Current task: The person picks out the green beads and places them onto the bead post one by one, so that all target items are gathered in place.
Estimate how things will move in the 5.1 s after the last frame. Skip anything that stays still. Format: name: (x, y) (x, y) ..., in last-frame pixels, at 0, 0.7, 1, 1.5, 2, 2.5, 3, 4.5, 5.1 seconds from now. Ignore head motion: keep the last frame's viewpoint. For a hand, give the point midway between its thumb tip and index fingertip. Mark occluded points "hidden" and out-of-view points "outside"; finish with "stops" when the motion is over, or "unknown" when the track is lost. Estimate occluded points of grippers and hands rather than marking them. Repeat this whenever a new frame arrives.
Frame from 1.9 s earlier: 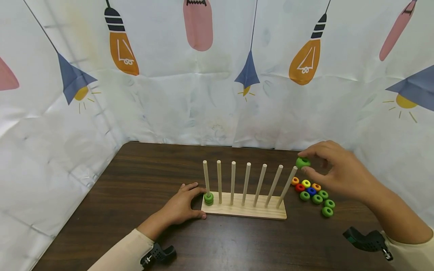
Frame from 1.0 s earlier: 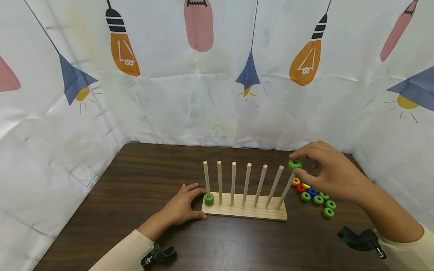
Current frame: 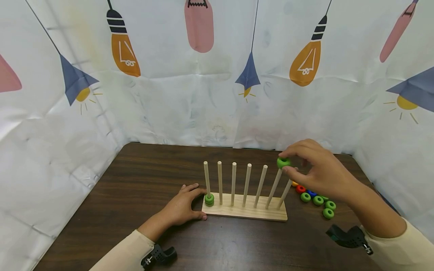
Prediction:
green ring bead: (283, 163) (274, 163) (270, 163) (265, 163) (259, 163) (252, 162) (246, 162) (227, 160) (214, 161)
right hand: (278, 166) (268, 167) (264, 167) (260, 167) (254, 167) (247, 166) (241, 166) (219, 163) (207, 164)

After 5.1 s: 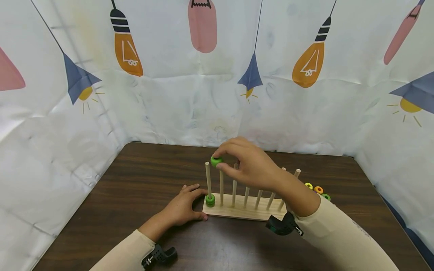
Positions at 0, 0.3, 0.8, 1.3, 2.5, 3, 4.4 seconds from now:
green ring bead: (216, 161) (211, 160) (207, 162) (210, 195) stops
right hand: (209, 164) (203, 163) (199, 165) (208, 162) (283, 157) (305, 167) (324, 213)

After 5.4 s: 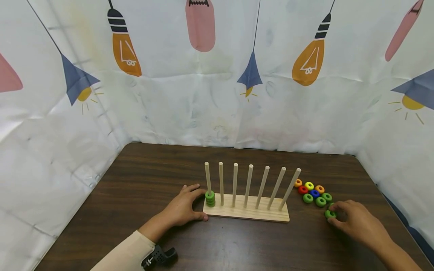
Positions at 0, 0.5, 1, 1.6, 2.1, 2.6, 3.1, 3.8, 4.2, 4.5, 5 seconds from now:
green ring bead: (330, 215) (328, 215) (322, 198) (315, 182) (313, 174) (311, 170) (309, 167) (302, 166) (295, 165) (289, 165) (278, 165)
right hand: (325, 220) (322, 219) (317, 202) (310, 187) (308, 179) (306, 175) (304, 172) (296, 170) (290, 170) (283, 169) (273, 168)

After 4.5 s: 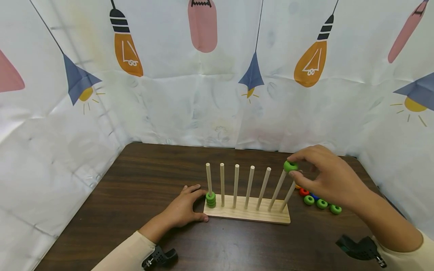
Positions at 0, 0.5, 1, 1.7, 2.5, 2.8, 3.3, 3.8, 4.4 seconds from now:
green ring bead: (291, 166) (280, 167) (273, 166) (261, 166) (247, 164) (244, 164) (237, 163) (229, 162) (217, 162)
right hand: (285, 170) (275, 170) (267, 170) (255, 170) (240, 168) (236, 169) (230, 167) (221, 167) (209, 166)

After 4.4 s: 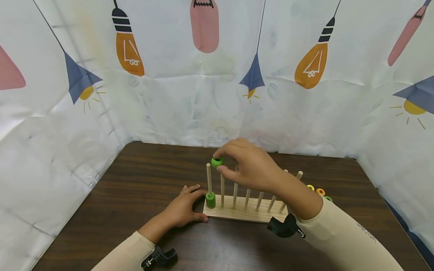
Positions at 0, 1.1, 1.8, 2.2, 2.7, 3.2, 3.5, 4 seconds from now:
green ring bead: (217, 163) (208, 176) (211, 193) stops
right hand: (210, 166) (202, 167) (254, 161) (299, 161) (324, 181) (327, 201) (330, 209) (329, 216)

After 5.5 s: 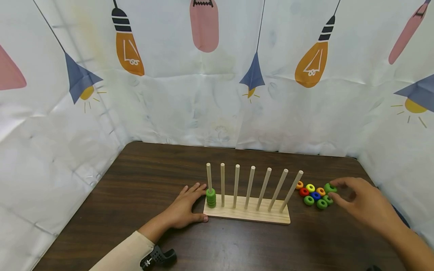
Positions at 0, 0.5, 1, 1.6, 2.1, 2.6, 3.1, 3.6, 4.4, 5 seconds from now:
green ring bead: (330, 188) (325, 180) (320, 173) (312, 169) (304, 169) (295, 168) (285, 168) (277, 167) (266, 166) (258, 165)
right hand: (326, 193) (321, 185) (316, 179) (308, 175) (298, 174) (288, 172) (282, 172) (273, 171) (261, 172) (252, 171)

